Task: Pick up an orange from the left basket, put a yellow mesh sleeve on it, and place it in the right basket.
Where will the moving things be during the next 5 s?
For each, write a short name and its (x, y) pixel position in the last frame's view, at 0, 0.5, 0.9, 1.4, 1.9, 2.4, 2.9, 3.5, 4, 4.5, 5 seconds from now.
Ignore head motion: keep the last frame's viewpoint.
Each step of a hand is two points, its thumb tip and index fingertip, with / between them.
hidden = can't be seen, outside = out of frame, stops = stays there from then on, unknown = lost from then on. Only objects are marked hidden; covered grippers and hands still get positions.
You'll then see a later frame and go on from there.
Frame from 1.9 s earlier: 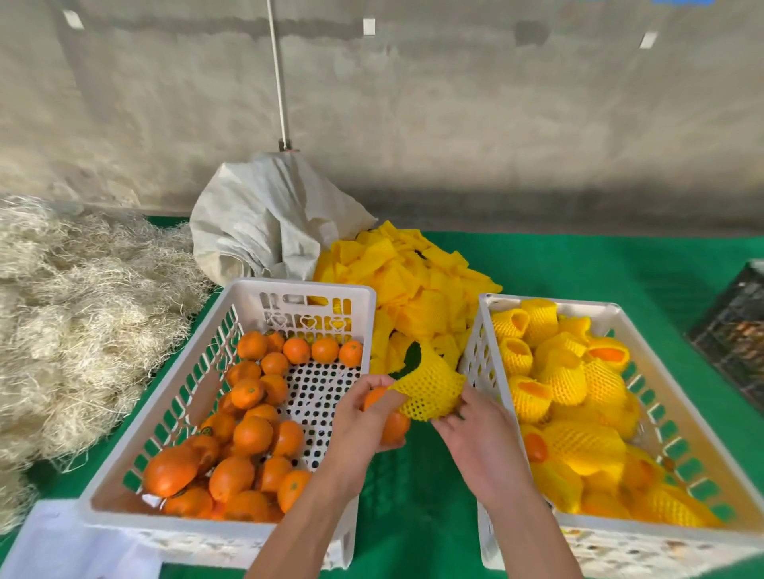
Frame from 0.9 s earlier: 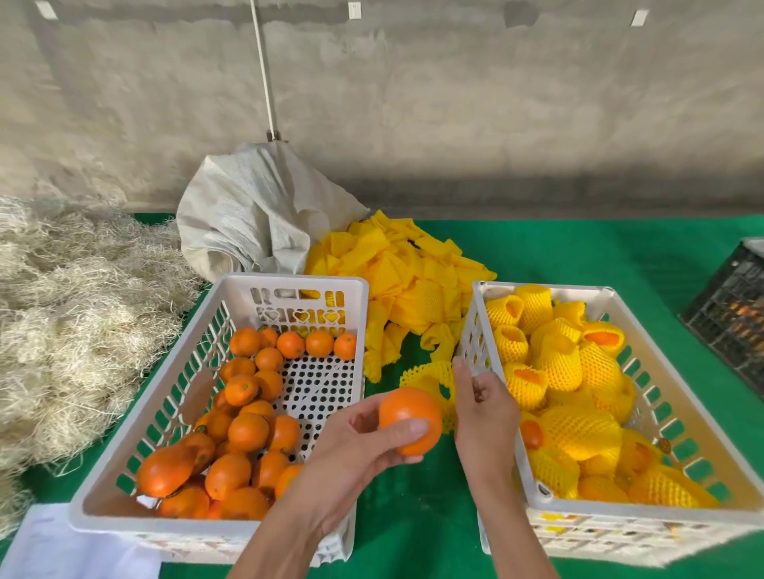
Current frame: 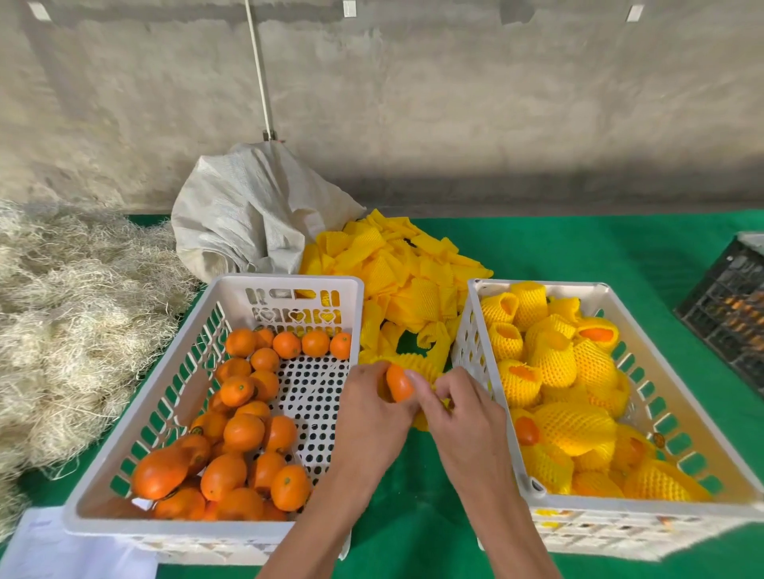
orange: (401, 383) (601, 378) hidden hidden hidden hidden hidden hidden hidden hidden hidden
yellow mesh sleeve: (415, 372) (576, 374) (605, 400) (644, 436) stops
orange: (286, 345) (286, 345) (286, 345) (286, 345) (289, 338) (291, 330) (363, 317) (386, 375) (394, 375) (416, 385) (400, 383)
yellow mesh sleeve: hidden hidden hidden hidden (422, 326) (411, 337) (403, 317) (409, 376) (441, 385) (440, 400) (415, 386)
left hand: (417, 386)/(397, 404) (575, 403)/(580, 362) (555, 357)/(563, 348) (322, 348)/(319, 337) (300, 347)/(294, 324) (295, 334)/(291, 316) (364, 311)/(369, 316) (373, 358)/(407, 368) (405, 362)/(405, 368) (419, 366)/(429, 367) (414, 385)/(408, 404)
right hand: (406, 381)/(439, 405) (586, 367)/(610, 374) (579, 375)/(612, 357) (393, 355)/(414, 337) (420, 340)/(435, 316) (420, 323)/(428, 319) (388, 300)/(400, 303) (415, 385)/(412, 368) (448, 378)/(449, 372) (443, 382)/(434, 374) (422, 388)/(422, 372)

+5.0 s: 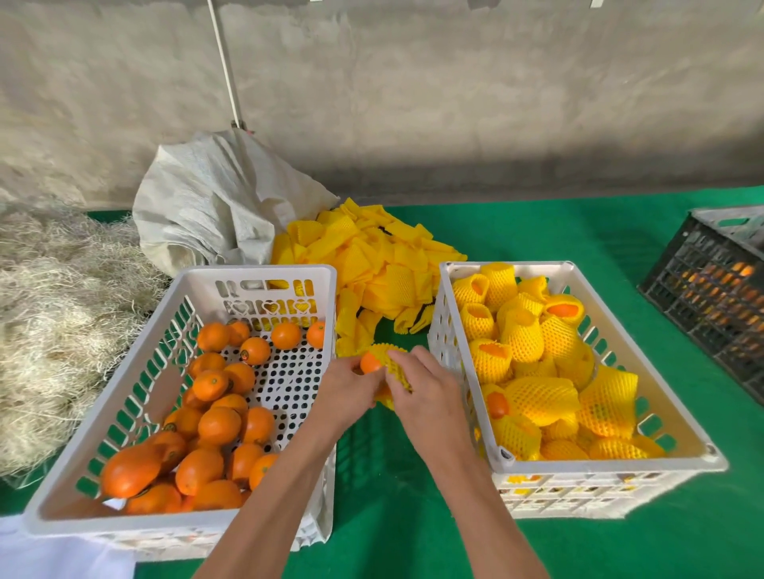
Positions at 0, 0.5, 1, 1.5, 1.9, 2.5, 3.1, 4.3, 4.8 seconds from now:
orange: (374, 365) (445, 327) (539, 363) (524, 374) stops
yellow mesh sleeve: (389, 368) (443, 325) (544, 357) (528, 365) stops
orange: (286, 335) (286, 335) (286, 335) (286, 335) (290, 329) (295, 330) (337, 307) (367, 347) (346, 309)
yellow mesh sleeve: hidden hidden hidden hidden hidden (353, 329) (370, 304) (389, 326) (363, 321)
left hand: (387, 366)/(381, 385) (448, 351)/(451, 326) (511, 345)/(521, 331) (329, 293)/(320, 285) (299, 336)/(284, 310) (304, 328)/(282, 313) (337, 293)/(334, 294) (370, 329)/(372, 349) (360, 299)/(352, 324)
right hand: (393, 368)/(394, 353) (450, 329)/(452, 329) (528, 347)/(575, 332) (379, 327)/(397, 307) (346, 348)/(355, 319) (345, 339)/(350, 317) (367, 297)/(376, 275) (386, 317)/(378, 313) (371, 310)/(373, 301)

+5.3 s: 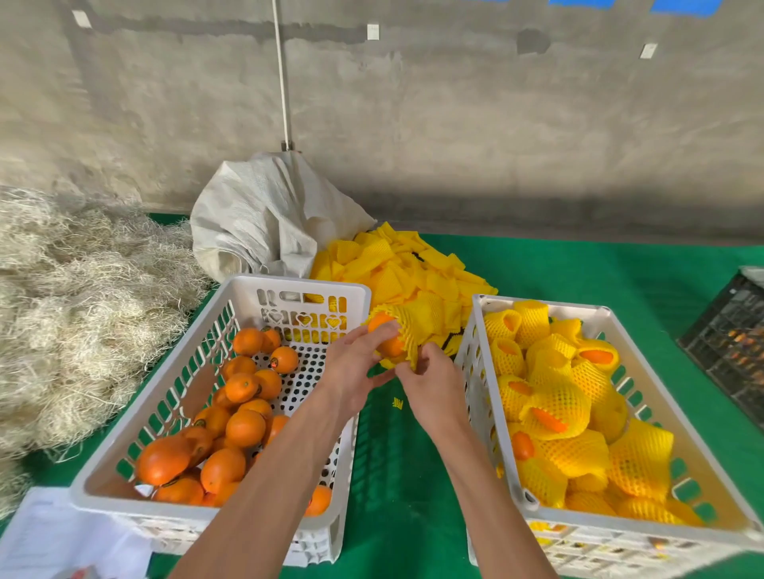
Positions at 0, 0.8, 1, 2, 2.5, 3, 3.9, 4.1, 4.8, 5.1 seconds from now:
orange: (386, 334) (423, 334) (468, 345) hidden hidden hidden hidden hidden hidden hidden
yellow mesh sleeve: (399, 334) (430, 333) (464, 348) hidden hidden hidden hidden hidden hidden hidden
white plastic basket: (245, 412) (245, 412) (245, 412) (245, 412) (306, 400) (303, 402) (313, 373) (311, 381) (308, 403) (253, 377)
left hand: (398, 327)/(396, 327) (426, 338)/(414, 312) (474, 357)/(444, 325) (360, 373)/(369, 372) (193, 475)/(170, 502) (161, 426)/(138, 482) (194, 271)/(164, 311) (198, 293)/(158, 338) (202, 457)/(166, 508) (311, 372)/(290, 396)
right hand: (402, 363)/(411, 369) (433, 328)/(444, 314) (494, 341)/(486, 339) (368, 389)/(367, 394) (244, 477)/(259, 520) (240, 434)/(263, 499) (270, 267)/(291, 322) (268, 301)/(294, 357) (251, 468)/(261, 526) (324, 378)/(336, 416)

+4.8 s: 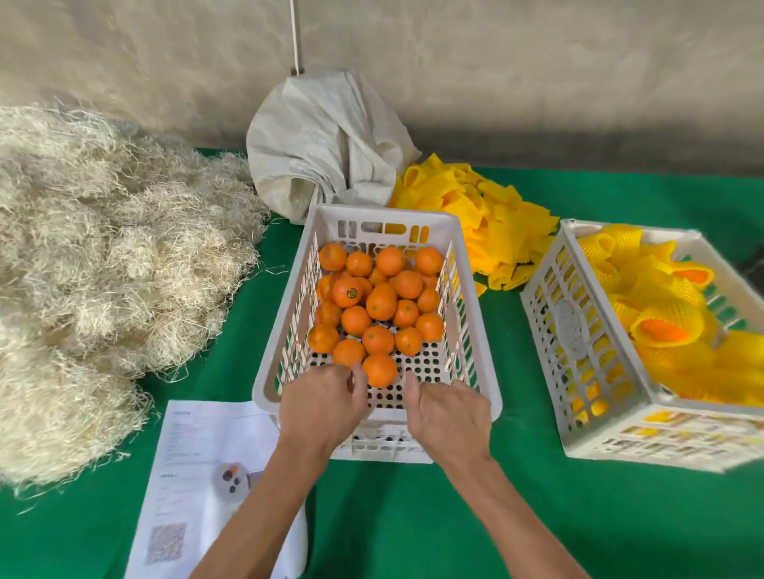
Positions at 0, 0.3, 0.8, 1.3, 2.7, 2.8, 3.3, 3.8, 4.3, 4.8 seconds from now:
white plastic basket: (378, 332) (314, 321) stops
bunch of yellow mesh sleeves: (477, 217) (477, 217) (477, 217) (461, 228) (495, 238) (487, 240) (472, 288) (502, 313) (521, 310) (533, 307)
left hand: (356, 364)/(338, 405) (445, 287)/(429, 309) (497, 209)/(482, 197) (460, 200)/(429, 179) (486, 176)/(466, 172) (469, 186)/(442, 167) (453, 233)/(452, 219) (498, 251)/(488, 254) (511, 237)/(503, 225) (525, 229)/(524, 232)
right hand: (415, 369)/(426, 418) (465, 291)/(483, 324) (496, 208)/(499, 203) (461, 195)/(468, 194) (509, 165)/(521, 177) (494, 180)/(507, 179) (457, 246)/(463, 253) (489, 277)/(492, 259) (523, 239)/(528, 250) (526, 227)/(517, 230)

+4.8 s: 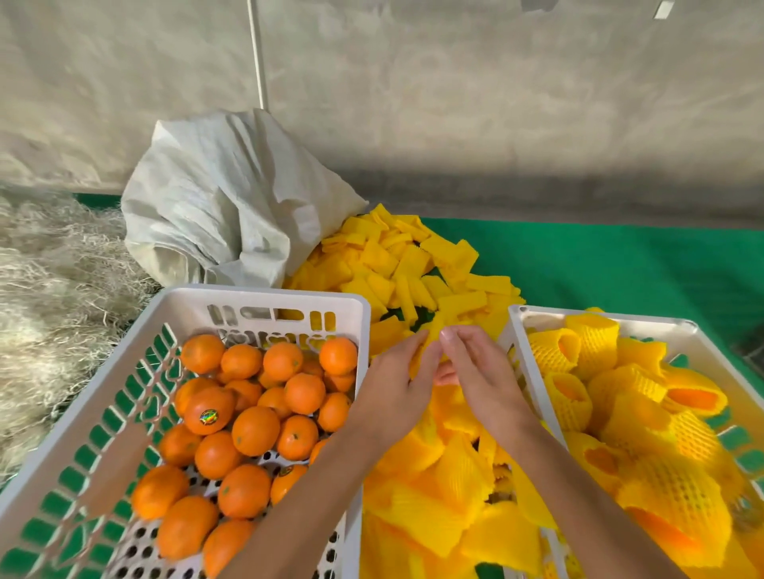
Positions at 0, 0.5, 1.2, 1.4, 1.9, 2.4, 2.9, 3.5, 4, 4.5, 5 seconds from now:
yellow mesh sleeve: (430, 349) (423, 349) (437, 354) (444, 341) (438, 346) (437, 337) (451, 350) (436, 346) (426, 347) (432, 339) (416, 334)
orange: (304, 393) (304, 393) (304, 393) (304, 393) (341, 360) (395, 311) (426, 342) (431, 345) (426, 350) (435, 334) (416, 338)
left hand: (439, 342)/(445, 339) (400, 324)/(393, 369) (385, 320)/(410, 348) (359, 312)/(374, 321) (317, 395)/(320, 372) (402, 315)/(369, 288) (422, 334)/(415, 321) (411, 330)/(423, 312) (407, 328)/(413, 311) (394, 323)/(413, 324) (382, 323)/(402, 324)
right hand: (445, 334)/(438, 333) (433, 340)/(436, 357) (455, 324)/(432, 327) (473, 319)/(463, 319) (465, 322)/(452, 336) (462, 319)/(446, 320) (453, 333)/(442, 312) (479, 318)/(469, 313) (453, 335)/(449, 319) (457, 331)/(445, 329) (453, 336)/(460, 304)

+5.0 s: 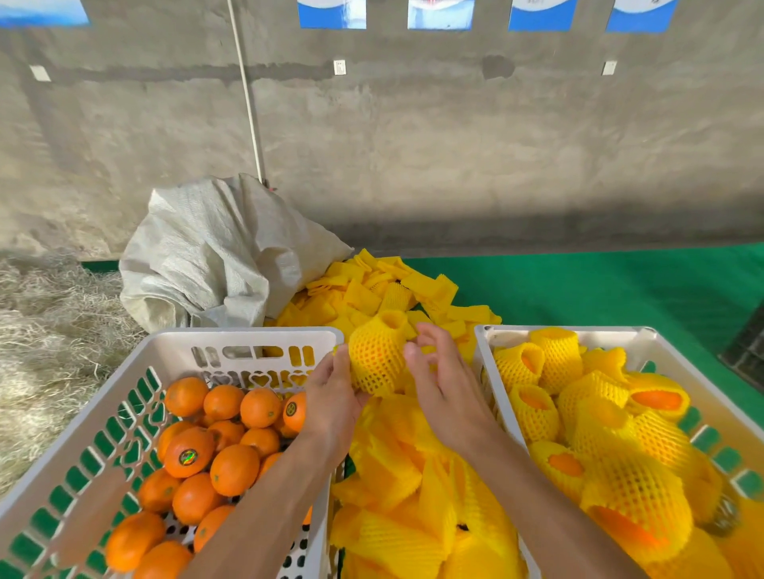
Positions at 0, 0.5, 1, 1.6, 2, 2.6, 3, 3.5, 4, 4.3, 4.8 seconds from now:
yellow mesh sleeve: (378, 353) (508, 310) (561, 372) stops
orange: (378, 357) (508, 314) (575, 382) stops
orange: (297, 412) (297, 412) (297, 412) (295, 423) (327, 359) (378, 382) (419, 412) (399, 394) (382, 394) (382, 368) (503, 356)
yellow mesh sleeve: hidden hidden hidden (427, 394) (414, 376) (410, 365) (423, 402) (421, 388) (389, 360) (380, 353) (450, 333)
left hand: (347, 346)/(368, 346) (381, 359)/(401, 361) (348, 343)/(361, 343) (310, 428)/(295, 388) (363, 348)/(324, 314) (370, 343)/(390, 346) (397, 359)/(414, 354) (400, 359)/(401, 369) (385, 377)/(390, 386) (370, 385)/(384, 365) (432, 389)/(424, 343)
right hand: (407, 349)/(417, 322) (477, 325)/(534, 288) (401, 395)/(411, 366) (419, 398)/(412, 382) (411, 365)/(426, 341) (412, 362)/(411, 342) (425, 373)/(430, 371) (431, 349)/(424, 344) (398, 377)/(391, 359) (404, 379)/(409, 390) (424, 348)/(469, 299)

